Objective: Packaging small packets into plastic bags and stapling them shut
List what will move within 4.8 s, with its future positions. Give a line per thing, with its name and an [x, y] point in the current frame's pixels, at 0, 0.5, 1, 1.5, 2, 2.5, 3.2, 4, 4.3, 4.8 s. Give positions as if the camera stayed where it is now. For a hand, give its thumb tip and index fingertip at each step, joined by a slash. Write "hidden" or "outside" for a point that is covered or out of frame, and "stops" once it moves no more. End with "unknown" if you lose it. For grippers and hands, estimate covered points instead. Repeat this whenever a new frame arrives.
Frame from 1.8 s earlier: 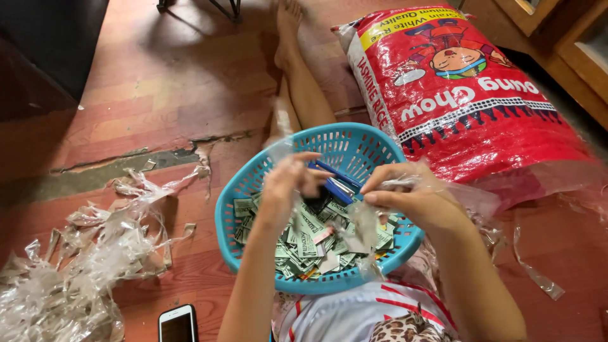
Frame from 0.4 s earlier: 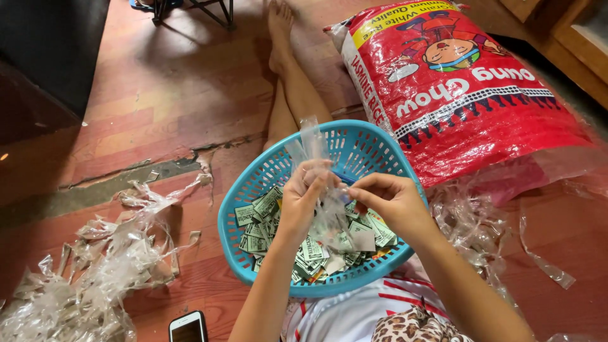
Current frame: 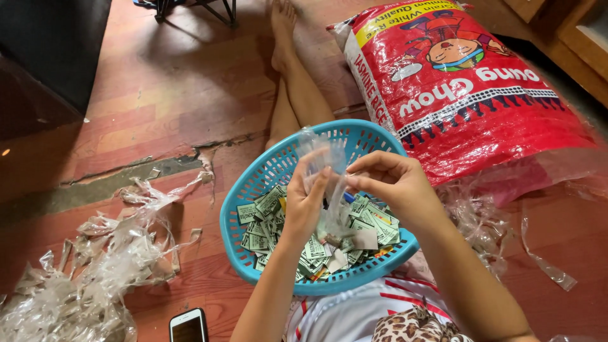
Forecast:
bunch of clear plastic sachets: [328, 185] [338, 190] [341, 199] [334, 201] [332, 200] [283, 195] [329, 202] [340, 221] [334, 217] [293, 210]
green printed label card: hidden hidden hidden hidden hidden [363, 230] [370, 175] [372, 182] [362, 173] [275, 157]
left hand: [327, 169]/[332, 149] [333, 174]/[342, 169] [342, 182]/[349, 182] [331, 177]/[325, 178] [329, 176]/[328, 173] [263, 165]/[270, 165] [332, 179]/[334, 177] [351, 194]/[347, 187] [347, 195]/[341, 183] [261, 174]/[270, 172]
right hand: [349, 182]/[349, 168] [348, 168]/[353, 147] [346, 167]/[350, 159] [331, 190]/[335, 180] [325, 163]/[328, 150] [363, 242]/[369, 236] [366, 200]/[372, 156] [356, 188]/[376, 190] [339, 177]/[362, 152] [314, 168]/[315, 136]

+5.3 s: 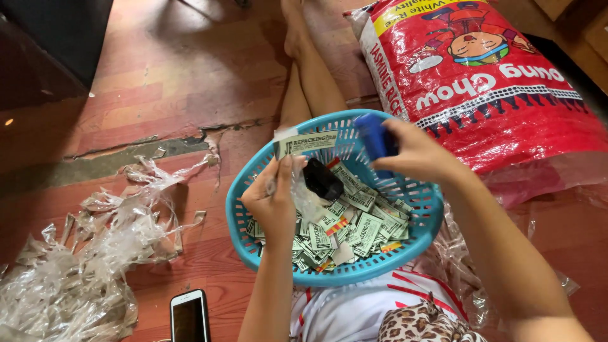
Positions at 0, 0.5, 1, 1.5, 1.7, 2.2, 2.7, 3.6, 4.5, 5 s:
blue stapler: [376, 143] [382, 136] [376, 138] [375, 179] [371, 186] [380, 183] stops
black hole punch: [323, 180] [323, 180] [323, 180] [323, 180] [323, 180] [334, 154] [340, 153] [344, 202] stops
bunch of clear plastic sachets: [304, 195] [339, 197] [346, 203] [301, 196] [300, 197] [296, 199] [302, 200] [313, 190] [336, 203] [336, 203]
green printed label card: [306, 143] [348, 161] [352, 157] [290, 136] [291, 138] [289, 145] [306, 153] [313, 144] [326, 166] hidden
left hand: [288, 157]/[287, 153] [338, 171]/[340, 169] [343, 172]/[341, 168] [279, 157]/[284, 155] [275, 157]/[280, 155] [271, 161]/[272, 153] [294, 165]/[290, 155] [276, 158]/[281, 146] [272, 163]/[284, 173] [315, 172]/[326, 175]
right hand: [371, 168]/[375, 135] [407, 93]/[373, 121] [406, 98]/[367, 127] [341, 163]/[363, 168] [344, 170]/[364, 175] [333, 165]/[336, 151] [350, 170]/[342, 135] [414, 171]/[402, 164] [484, 215]/[486, 218] [494, 210]/[460, 183]

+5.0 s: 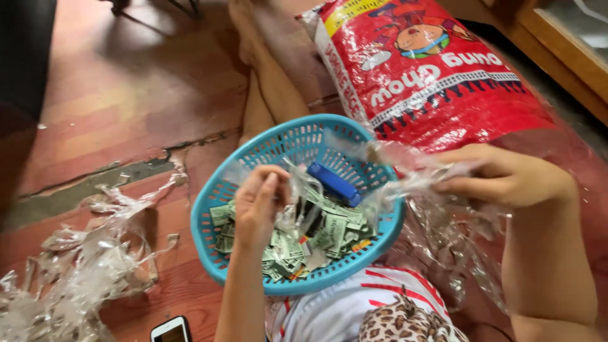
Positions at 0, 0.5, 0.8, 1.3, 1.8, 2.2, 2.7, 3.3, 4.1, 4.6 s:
bunch of clear plastic sachets: [413, 176] [361, 168] [287, 171] [301, 185] [300, 195] [344, 179] [347, 194] [292, 165] [318, 193] [324, 210]
left hand: [273, 177]/[285, 179] [340, 198]/[348, 216] [302, 170]/[315, 169] [304, 170]/[295, 152] [286, 164]/[307, 167] [357, 200]/[330, 193] [329, 189]/[348, 189] [308, 177]/[319, 176] [311, 171]/[327, 172] [333, 187]/[347, 183]
right hand: [446, 190]/[414, 170] [392, 177]/[381, 178] [464, 142]/[466, 138] [316, 211]/[326, 224] [356, 213]/[357, 233] [405, 264]/[420, 270] [370, 223]/[389, 232] [482, 173]/[491, 171] [348, 151]/[344, 133] [329, 172]/[329, 157]

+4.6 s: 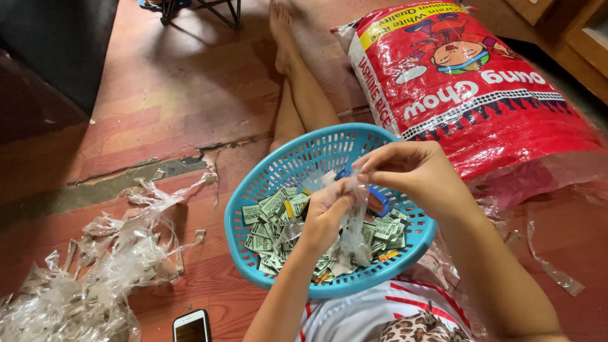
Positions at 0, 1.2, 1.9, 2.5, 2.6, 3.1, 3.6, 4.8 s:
bunch of clear plastic sachets: [351, 219] [347, 233] [345, 223] [342, 221] [340, 219] [284, 217] [296, 200] [318, 214]
green printed label card: hidden hidden hidden hidden hidden hidden [361, 208] [322, 166]
left hand: [362, 197]/[376, 194] [362, 203]/[370, 232] [339, 185]/[372, 177] [327, 191]/[348, 174] [345, 190]/[341, 178] [259, 180]/[270, 178] [285, 165]/[298, 165] [326, 175]/[317, 203]
right hand: [359, 181]/[361, 167] [352, 210]/[350, 200] [350, 181]/[348, 153] [343, 184]/[349, 169] [335, 177]/[339, 163] [351, 187]/[338, 182] [370, 215]/[363, 199] [321, 166]/[346, 144]

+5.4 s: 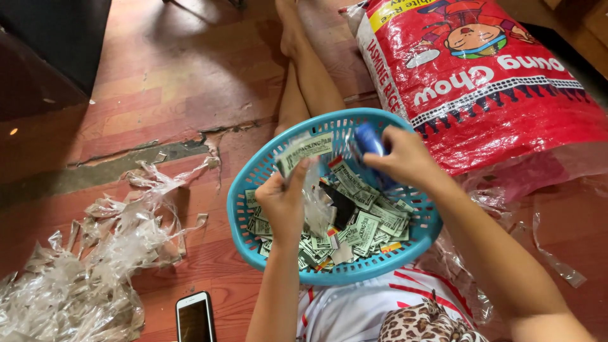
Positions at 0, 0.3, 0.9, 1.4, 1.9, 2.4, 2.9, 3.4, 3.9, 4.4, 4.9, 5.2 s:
blue stapler: [372, 152] [394, 133] [373, 143] [377, 173] stops
bunch of clear plastic sachets: [315, 199] [329, 199] [338, 211] [315, 196] [289, 189] [295, 167] stops
green printed label card: [305, 152] [332, 171] [337, 171] [315, 142] [255, 146] [276, 125] stops
bunch of clear plastic sachets: hidden hidden hidden hidden hidden [460, 201] [531, 200] [379, 207] [351, 168] [302, 170] [337, 181] [335, 186]
left hand: [302, 164]/[302, 193] [329, 174]/[327, 190] [348, 173]/[344, 183] [312, 161]/[315, 163] [258, 155]/[254, 152] [275, 169]/[249, 155] [328, 177]/[334, 175] [379, 202]/[382, 175] [357, 192]/[375, 163] [286, 150]/[301, 156] [361, 176]/[364, 158] [360, 174]/[355, 156]
right hand: [363, 163]/[384, 154] [377, 122]/[390, 108] [392, 109]/[356, 134] [340, 152]/[363, 155] [486, 160]/[480, 163] [444, 220]/[453, 213] [558, 228]/[545, 238] [415, 203]/[423, 222] [350, 178]/[346, 195] [370, 201]/[367, 221] [487, 179]/[537, 148] [370, 231]/[384, 195]

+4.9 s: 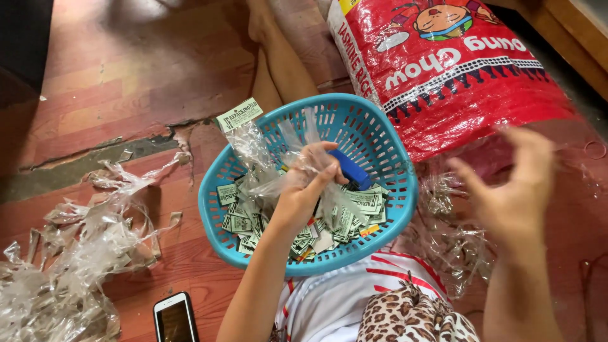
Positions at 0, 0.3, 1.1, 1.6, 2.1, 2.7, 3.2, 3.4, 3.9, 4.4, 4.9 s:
bunch of clear plastic sachets: [253, 154] [253, 154] [253, 154] [253, 154] [253, 154] [253, 154] [253, 154] [253, 154] [253, 154] [245, 137] [304, 194]
green printed label card: [239, 115] [239, 115] [239, 115] [239, 115] [239, 115] [239, 115] [239, 115] [239, 115] [239, 115] [241, 117] [307, 173]
bunch of clear plastic sachets: [309, 171] [306, 176] [306, 182] [309, 182] [323, 191] [322, 196] [328, 203] [327, 200] [335, 197] [276, 184] [254, 200]
left hand: [332, 165]/[335, 146] [330, 163]/[326, 145] [319, 159]/[322, 161] [329, 163]/[328, 157] [304, 157]/[319, 153] [302, 156]/[325, 173] [288, 148]/[318, 170] [324, 181]/[345, 205] [336, 199]/[329, 179] [259, 158]/[268, 157] [227, 159]/[236, 156]
right hand: [454, 161]/[499, 129] [345, 220]/[357, 183] [389, 176]/[406, 147] [318, 162]/[331, 161] [328, 166]/[340, 154] [315, 174]/[325, 167] [319, 192]/[327, 177] [318, 192]/[327, 176] [322, 171]/[330, 159] [244, 116]/[264, 76] [339, 170]/[342, 161]

